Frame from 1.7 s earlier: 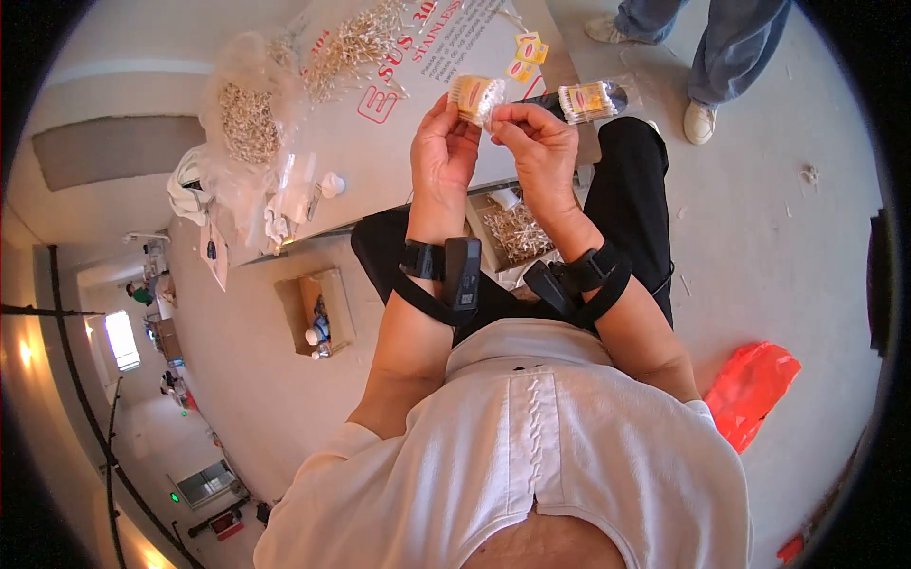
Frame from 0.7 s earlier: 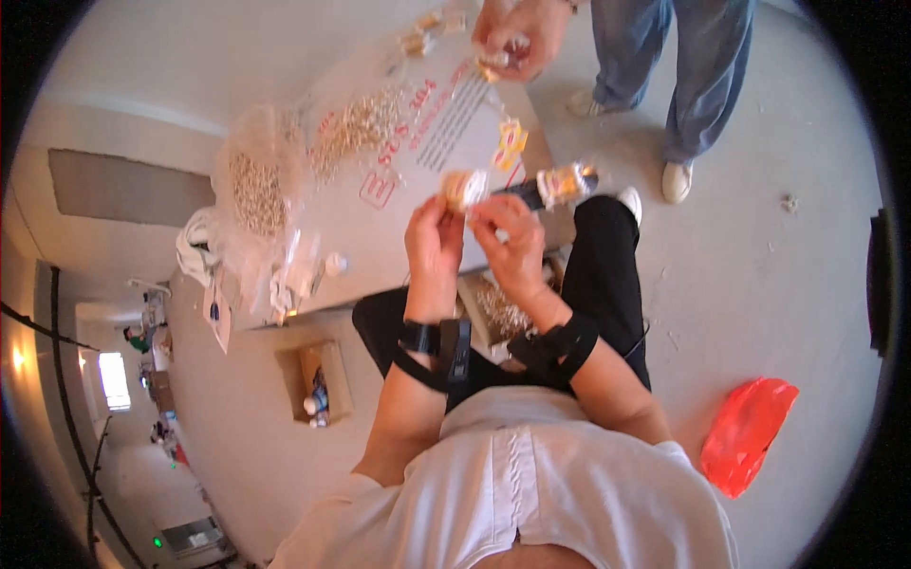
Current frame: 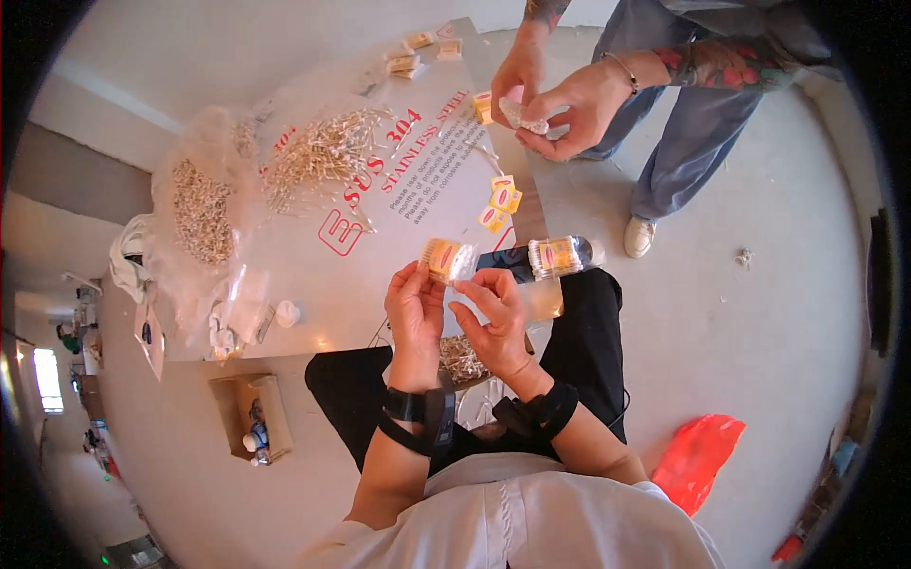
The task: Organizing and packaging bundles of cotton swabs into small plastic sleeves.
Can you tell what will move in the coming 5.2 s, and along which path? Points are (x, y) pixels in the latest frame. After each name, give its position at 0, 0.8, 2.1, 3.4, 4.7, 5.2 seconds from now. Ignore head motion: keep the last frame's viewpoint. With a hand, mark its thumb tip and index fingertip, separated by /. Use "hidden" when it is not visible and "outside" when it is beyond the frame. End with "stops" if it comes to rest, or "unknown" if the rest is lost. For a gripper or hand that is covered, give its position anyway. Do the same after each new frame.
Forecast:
clear sleeve of cotton swabs with yellow label: (450, 260) (445, 258) (443, 259) (445, 259) (436, 247) (434, 247)
right hand: (460, 305)/(463, 285) (456, 299)/(454, 278) (452, 302)/(453, 277) (451, 295)/(458, 280) (453, 266)/(456, 262) (451, 268)/(454, 263)

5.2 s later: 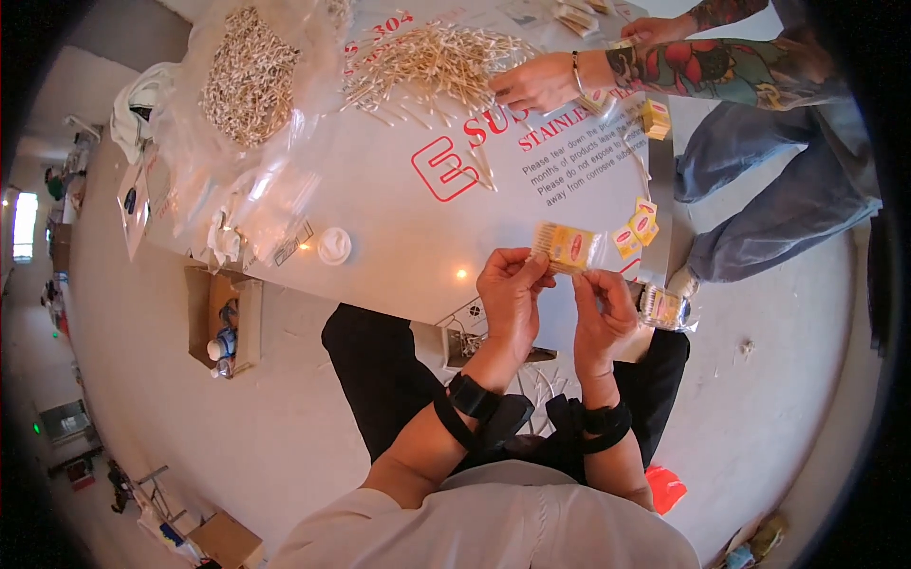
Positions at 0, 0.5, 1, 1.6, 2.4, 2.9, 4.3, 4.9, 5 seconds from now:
clear sleeve of cotton swabs with yellow label: (569, 246) (568, 246) (573, 247) (585, 265) (606, 262) (595, 256) (608, 248) (615, 262) (615, 262)
left hand: (538, 253)/(530, 251) (536, 252)/(529, 251) (535, 258)/(532, 251) (543, 260)/(542, 251) (568, 265)/(584, 257) (552, 262)/(572, 257) (558, 265)/(583, 263) (579, 293)/(589, 282) (584, 299)/(591, 286)
right hand: (580, 280)/(588, 278) (578, 278)/(586, 279) (573, 299)/(586, 286) (586, 321)/(604, 307) (593, 335)/(616, 317) (580, 337)/(610, 312) (580, 347)/(623, 308) (587, 358)/(629, 332) (592, 356)/(633, 332)

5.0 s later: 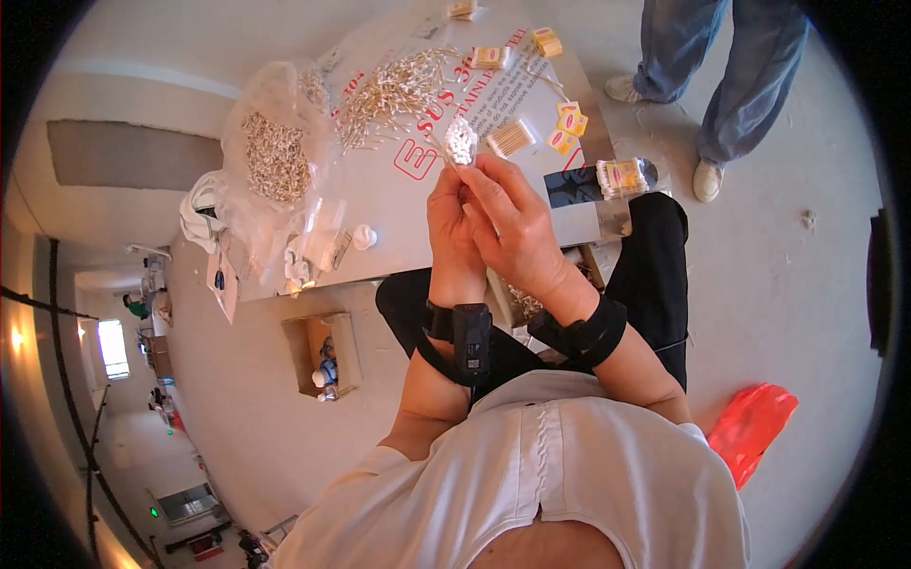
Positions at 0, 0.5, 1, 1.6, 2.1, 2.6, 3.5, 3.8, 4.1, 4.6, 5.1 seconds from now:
clear sleeve of cotton swabs with yellow label: (460, 141) (459, 145) (463, 149) (470, 139) (482, 134) (487, 136) (494, 113) (502, 95) (504, 83) stops
left hand: (474, 178)/(486, 171) (486, 183)/(494, 178) (487, 174)/(496, 172) (467, 163)/(482, 147) (472, 161)/(488, 149) (469, 152)/(483, 141) (459, 123)/(474, 125) (464, 108)/(478, 104) (467, 98)/(476, 101) (475, 100)/(486, 93) (478, 98)/(486, 96)
right hand: (480, 205)/(469, 167) (478, 202)/(467, 173) (488, 189)/(484, 170) (488, 175)/(493, 159) (490, 168)/(506, 137) (507, 162)/(516, 152) (523, 140)/(531, 134) (532, 121)/(543, 119) (536, 107)/(545, 107) (547, 98)/(554, 98) (550, 88)/(555, 82)

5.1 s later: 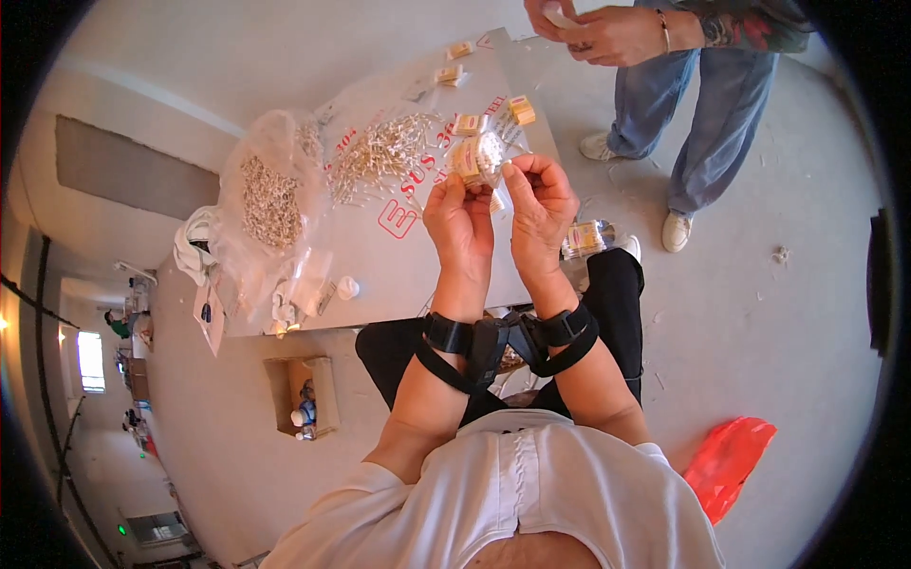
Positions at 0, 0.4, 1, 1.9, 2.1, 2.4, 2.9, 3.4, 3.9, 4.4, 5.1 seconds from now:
clear sleeve of cotton swabs with yellow label: (478, 158) (480, 158) (461, 161) (462, 175) (462, 175) (457, 179) (411, 221) (388, 234) (392, 231) (429, 211) (432, 209)
single wooden cotton swab: hidden (505, 165) (524, 153) (559, 155) (553, 178) (526, 256) hidden hidden hidden hidden hidden
left hand: (452, 173)/(459, 171) (451, 171)/(459, 170) (443, 178)/(446, 183) (440, 191)/(446, 197) (442, 192)/(445, 198) (438, 196)/(441, 200) (403, 238)/(404, 238) (380, 250)/(380, 248) (392, 246)/(391, 241) (416, 227)/(420, 226) (420, 226)/(424, 226)
right hand: (510, 168)/(514, 163) (514, 171)/(519, 162) (553, 153)/(554, 152) (590, 156)/(589, 157) (580, 174)/(582, 174) (541, 247)/(541, 247) (493, 296)/(497, 295) (429, 199)/(439, 198) (448, 210)/(450, 207) (490, 248)/(487, 232) (500, 223)/(492, 213)

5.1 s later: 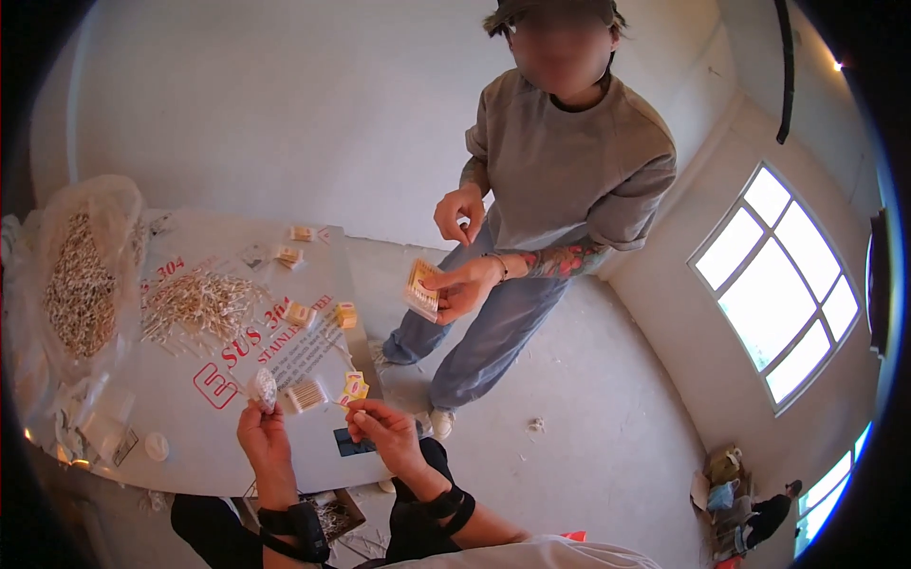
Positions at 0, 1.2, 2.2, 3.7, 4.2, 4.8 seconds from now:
clear sleeve of cotton swabs with yellow label: (263, 388) (290, 382) (310, 377) (326, 402) (327, 420) (332, 436)
single wooden cotton swab: (346, 410) (318, 400) (321, 389) hidden hidden hidden
left hand: (249, 402)/(253, 403) (274, 396)/(277, 404) (285, 392)/(292, 394) (299, 409)/(306, 412) (300, 419)/(306, 420) (306, 424)/(317, 429)
right hand: (358, 417)/(348, 407) (343, 404)/(336, 395) (332, 397)/(327, 387) (325, 416)/(326, 375) (326, 428)/(323, 405) (324, 436)/(324, 421)

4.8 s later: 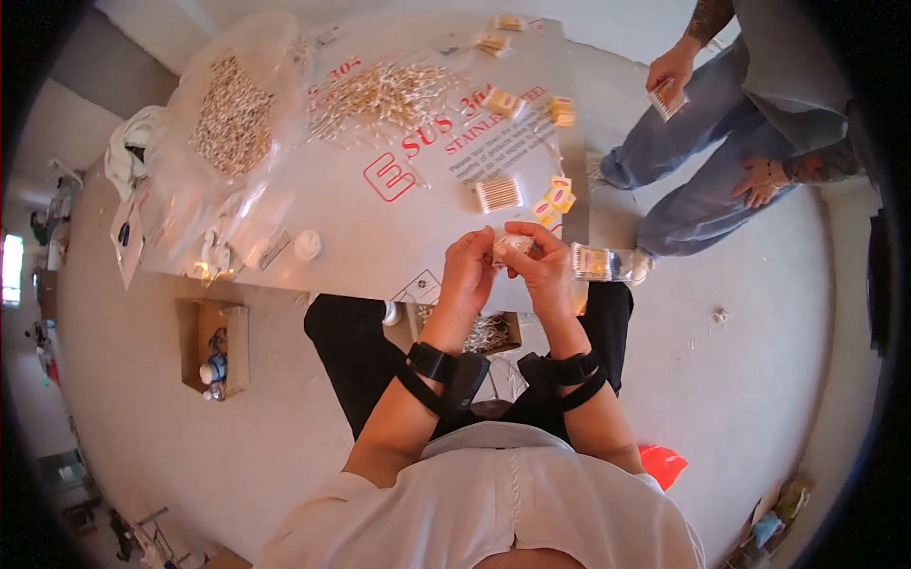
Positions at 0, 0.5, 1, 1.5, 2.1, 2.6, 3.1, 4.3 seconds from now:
clear sleeve of cotton swabs with yellow label: (512, 248) (502, 240) (496, 254) (498, 254) (493, 253) (494, 248) (494, 260) (497, 257)
left hand: (485, 227)/(498, 236) (472, 222)/(484, 231) (493, 247)/(494, 243) (495, 255)/(496, 244) (502, 258)/(501, 241) (500, 249)/(500, 237) (489, 287)/(497, 255) (488, 294)/(498, 232)
right hand: (502, 246)/(508, 228) (518, 231)/(508, 226) (512, 245)/(501, 243) (510, 254)/(509, 247) (512, 253)/(513, 244) (512, 249)/(512, 240) (509, 285)/(511, 281) (505, 284)/(522, 241)

